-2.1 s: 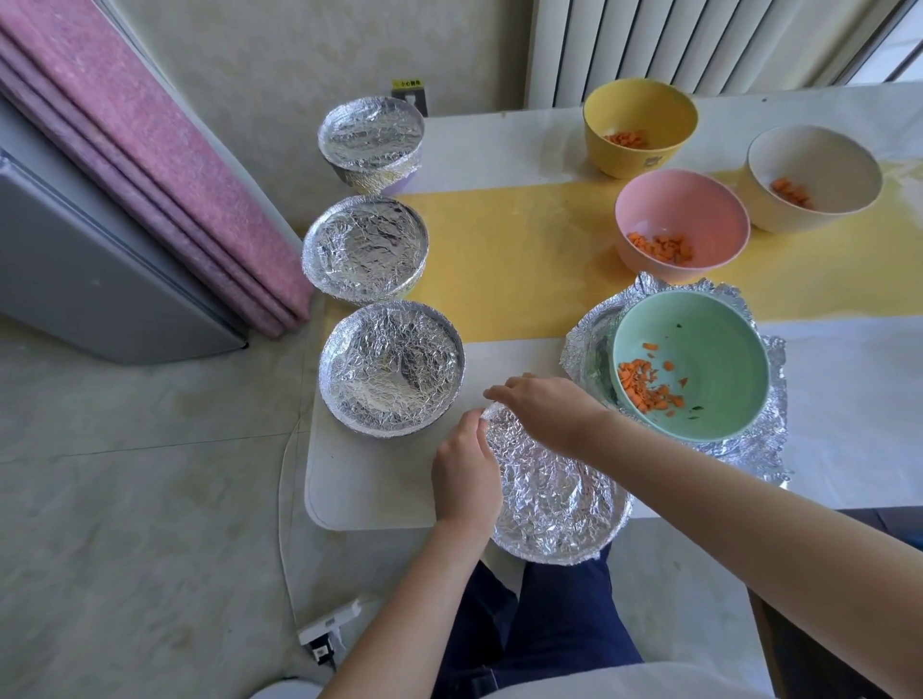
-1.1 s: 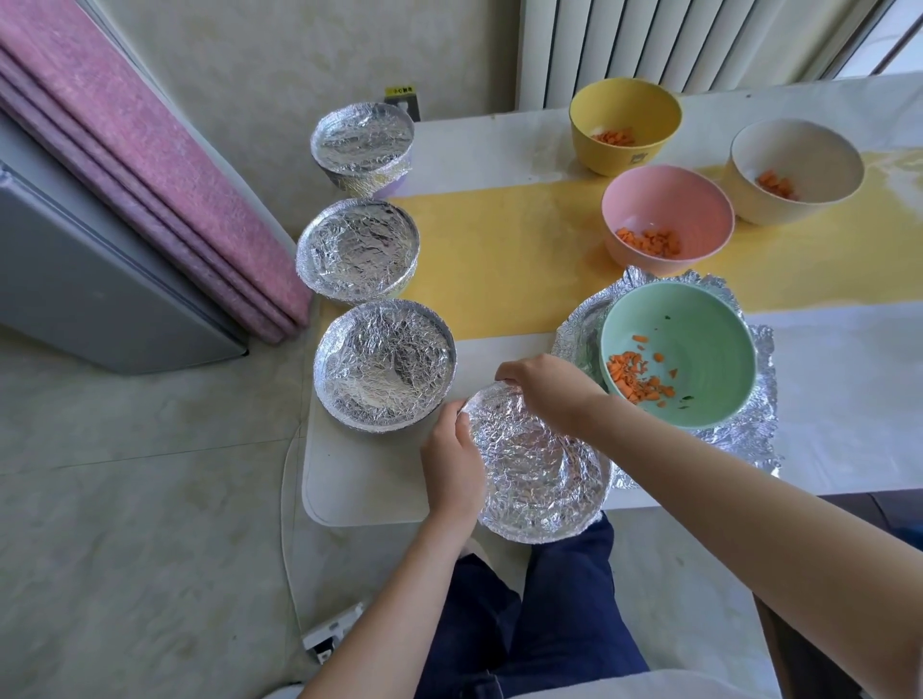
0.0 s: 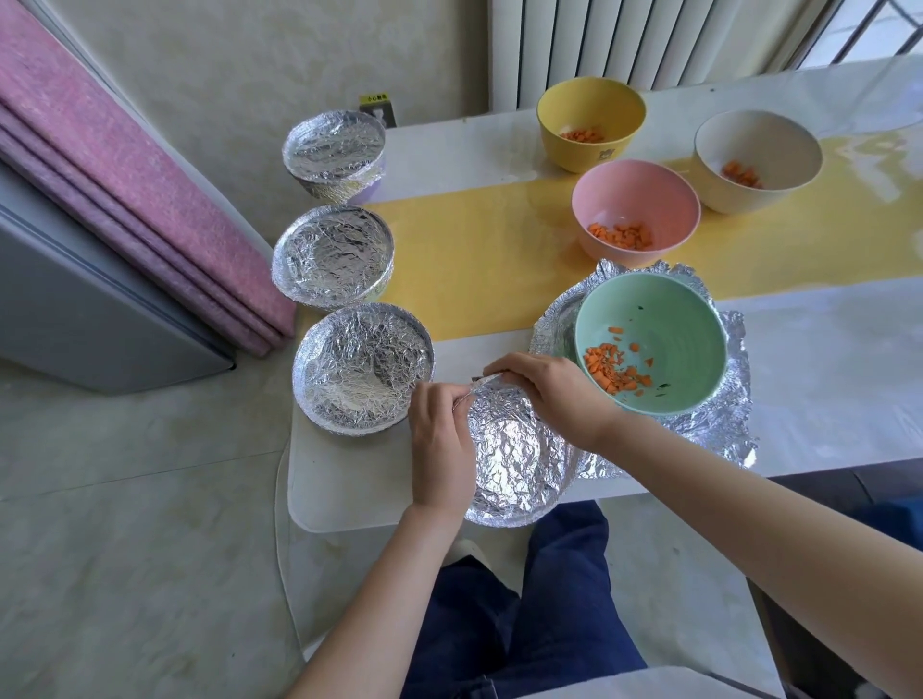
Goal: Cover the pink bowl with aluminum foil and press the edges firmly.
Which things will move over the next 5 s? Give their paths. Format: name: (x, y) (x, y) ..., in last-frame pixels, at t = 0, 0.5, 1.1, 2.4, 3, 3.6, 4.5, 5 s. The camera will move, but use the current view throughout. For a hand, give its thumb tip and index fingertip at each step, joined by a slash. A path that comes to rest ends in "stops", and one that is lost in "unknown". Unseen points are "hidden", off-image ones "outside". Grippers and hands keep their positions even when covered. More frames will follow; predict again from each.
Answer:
left hand: (465, 395)/(470, 396) (471, 395)/(476, 398) (448, 416)/(460, 384) (436, 415)/(437, 391) (438, 423)/(446, 395) (430, 419)/(441, 396) (434, 413)/(443, 394) (442, 418)/(442, 386)
right hand: (498, 374)/(485, 370) (494, 378)/(477, 375) (520, 386)/(490, 371) (506, 374)/(462, 366) (481, 386)/(472, 385) (488, 375)/(478, 374) (497, 378)/(459, 373) (479, 387)/(448, 366)

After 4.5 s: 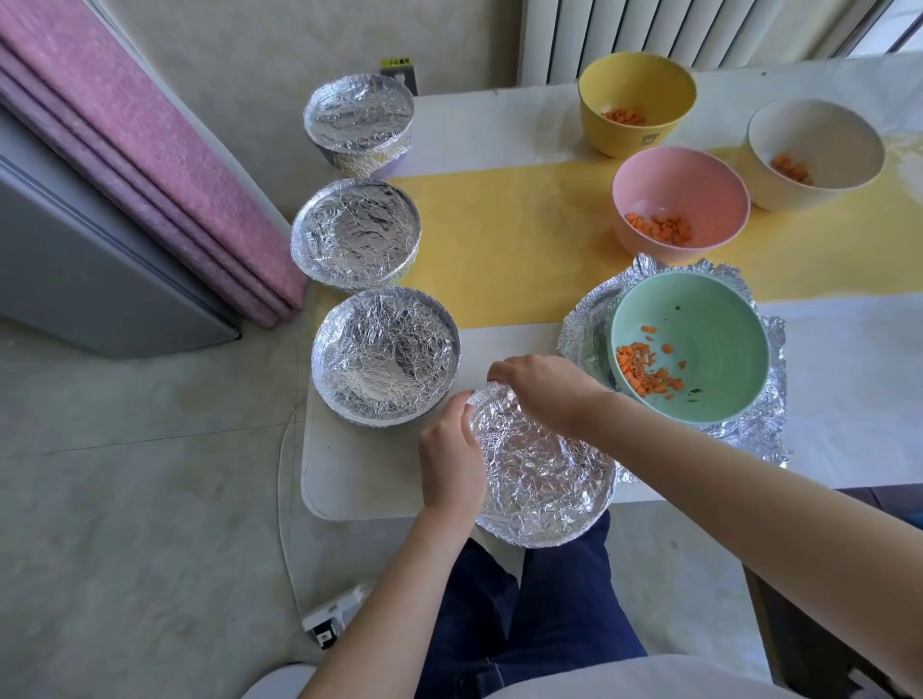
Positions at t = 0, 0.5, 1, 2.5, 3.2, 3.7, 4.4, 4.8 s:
foil-covered bowl: (537, 463) (537, 463) (537, 457) (543, 461) (546, 460) (547, 459) (550, 460) (558, 464)
left hand: (459, 407)/(469, 388) (467, 412)/(468, 379) (467, 400)/(474, 379) (463, 436)/(476, 388) (475, 398)/(485, 379) (471, 405)/(481, 388) (475, 404)/(480, 405) (482, 410)/(489, 407)
right hand: (526, 374)/(484, 365) (507, 383)/(474, 358) (557, 380)/(507, 362) (522, 375)/(492, 359) (565, 380)/(540, 378) (556, 373)/(518, 361) (537, 374)/(504, 376) (551, 376)/(498, 377)

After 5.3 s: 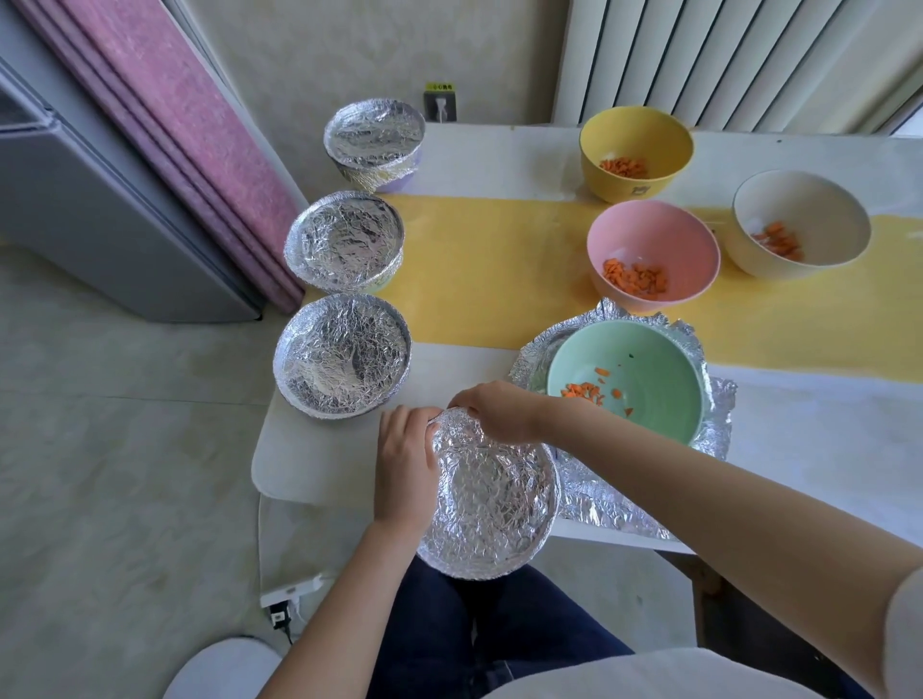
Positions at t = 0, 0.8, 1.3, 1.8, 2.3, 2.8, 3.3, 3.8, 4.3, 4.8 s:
foil-covered bowl: (483, 491) (476, 488) (468, 478) (468, 490) (468, 485) (459, 477) (459, 479) (462, 481) (462, 466) (466, 468)
left hand: (428, 419)/(437, 420) (422, 422)/(423, 415) (416, 418)/(419, 398) (426, 411)/(438, 402) (421, 410)/(431, 399) (406, 412)/(420, 400) (417, 403)/(426, 412) (414, 404)/(427, 394) (398, 429)/(409, 391) (411, 403)/(427, 392)
right hand: (482, 407)/(441, 397) (480, 405)/(439, 395) (481, 397)/(466, 387) (473, 406)/(443, 385) (485, 413)/(452, 387) (466, 391)/(460, 387) (464, 396)/(448, 382) (468, 395)/(438, 388) (471, 384)/(463, 374) (497, 396)/(472, 391)

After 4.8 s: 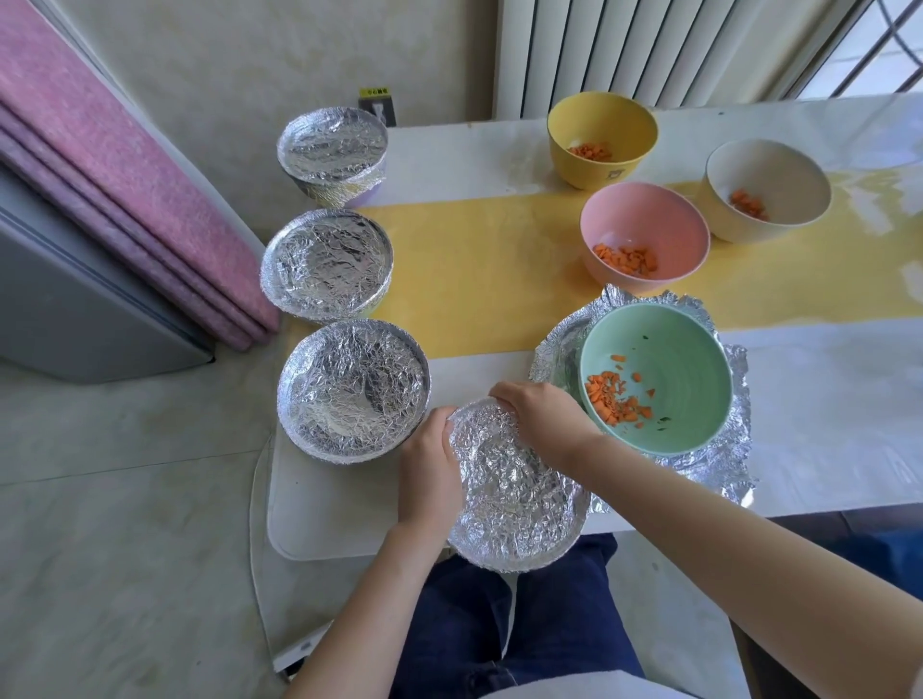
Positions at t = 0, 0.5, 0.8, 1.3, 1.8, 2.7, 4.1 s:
left hand: (441, 426)/(454, 411) (441, 429)/(455, 405) (438, 434)/(449, 413) (436, 444)/(451, 409) (455, 416)/(466, 393) (456, 412)/(458, 406) (460, 409)/(470, 389)
right hand: (528, 401)/(499, 401) (512, 396)/(470, 388) (495, 397)/(468, 397) (476, 401)/(457, 393) (523, 395)/(504, 396) (495, 393)/(463, 388) (508, 392)/(489, 389)

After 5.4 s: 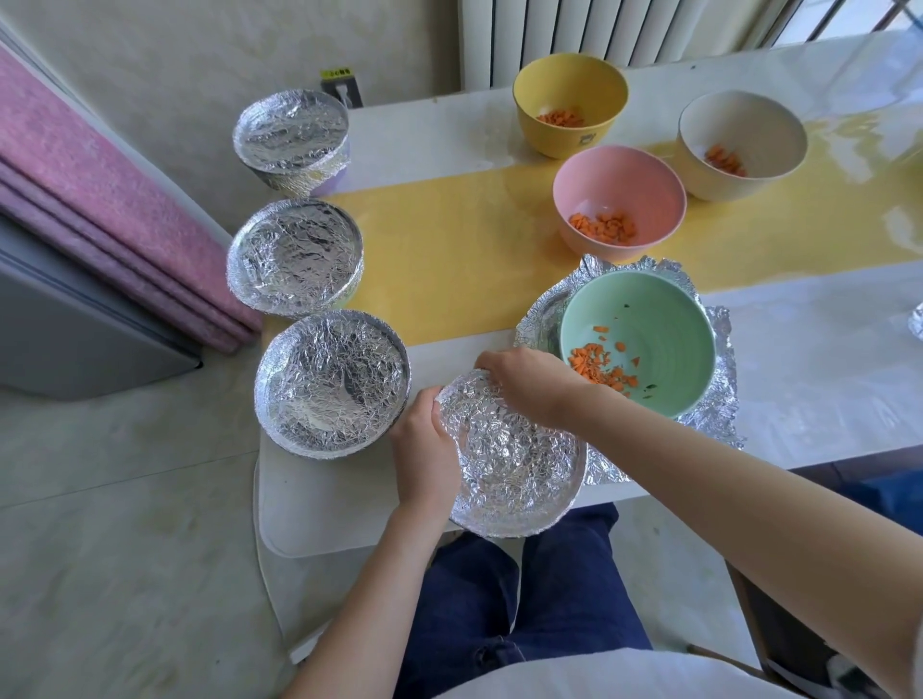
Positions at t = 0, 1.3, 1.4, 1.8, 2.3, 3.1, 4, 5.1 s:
foil-covered bowl: (509, 453) (512, 463) (511, 464) (513, 465) (511, 461) (516, 464) (518, 469) (520, 472)
left hand: (423, 408)/(436, 384) (444, 408)/(445, 389) (448, 410)/(446, 391) (440, 404)/(447, 392) (431, 416)/(439, 384) (443, 404)/(452, 387) (439, 412)/(445, 404) (439, 414)/(450, 404)
right hand: (515, 369)/(479, 363) (484, 372)/(457, 370) (488, 375)/(456, 370) (489, 377)/(462, 382) (504, 375)/(495, 383) (507, 379)/(490, 381) (475, 386)/(463, 392) (482, 379)/(475, 389)

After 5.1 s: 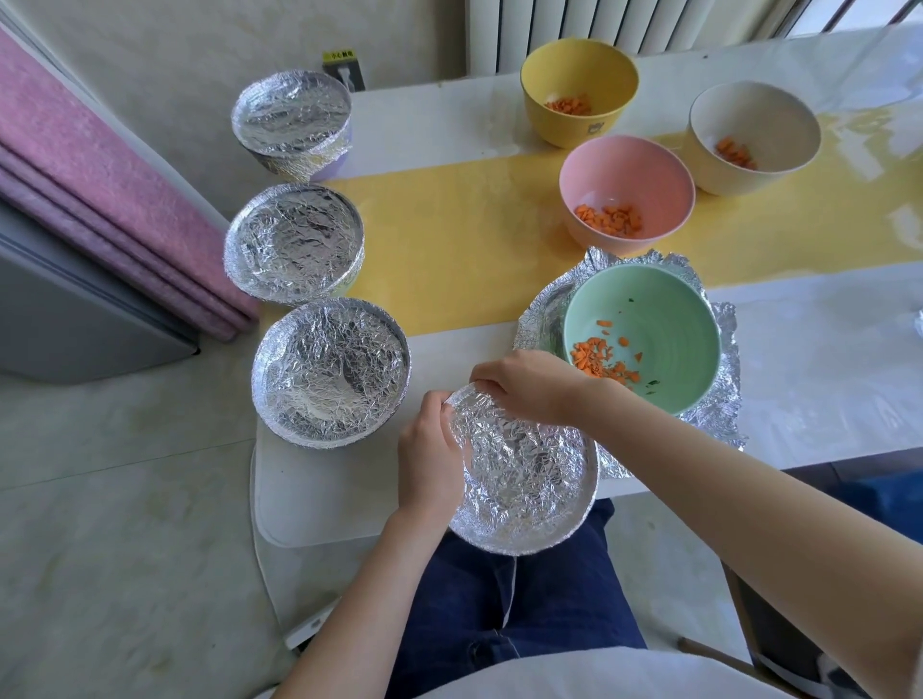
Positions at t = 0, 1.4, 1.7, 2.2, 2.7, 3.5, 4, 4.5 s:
left hand: (438, 407)/(449, 397) (429, 406)/(443, 383) (435, 403)/(445, 382) (439, 413)/(448, 385) (441, 403)/(450, 387) (436, 405)/(452, 382) (441, 421)/(442, 384) (447, 406)/(465, 387)
right hand: (482, 373)/(475, 382) (515, 382)/(470, 365) (499, 381)/(470, 373) (483, 380)/(464, 376) (515, 381)/(472, 359) (507, 376)/(477, 371) (509, 382)/(474, 368) (523, 387)/(488, 375)

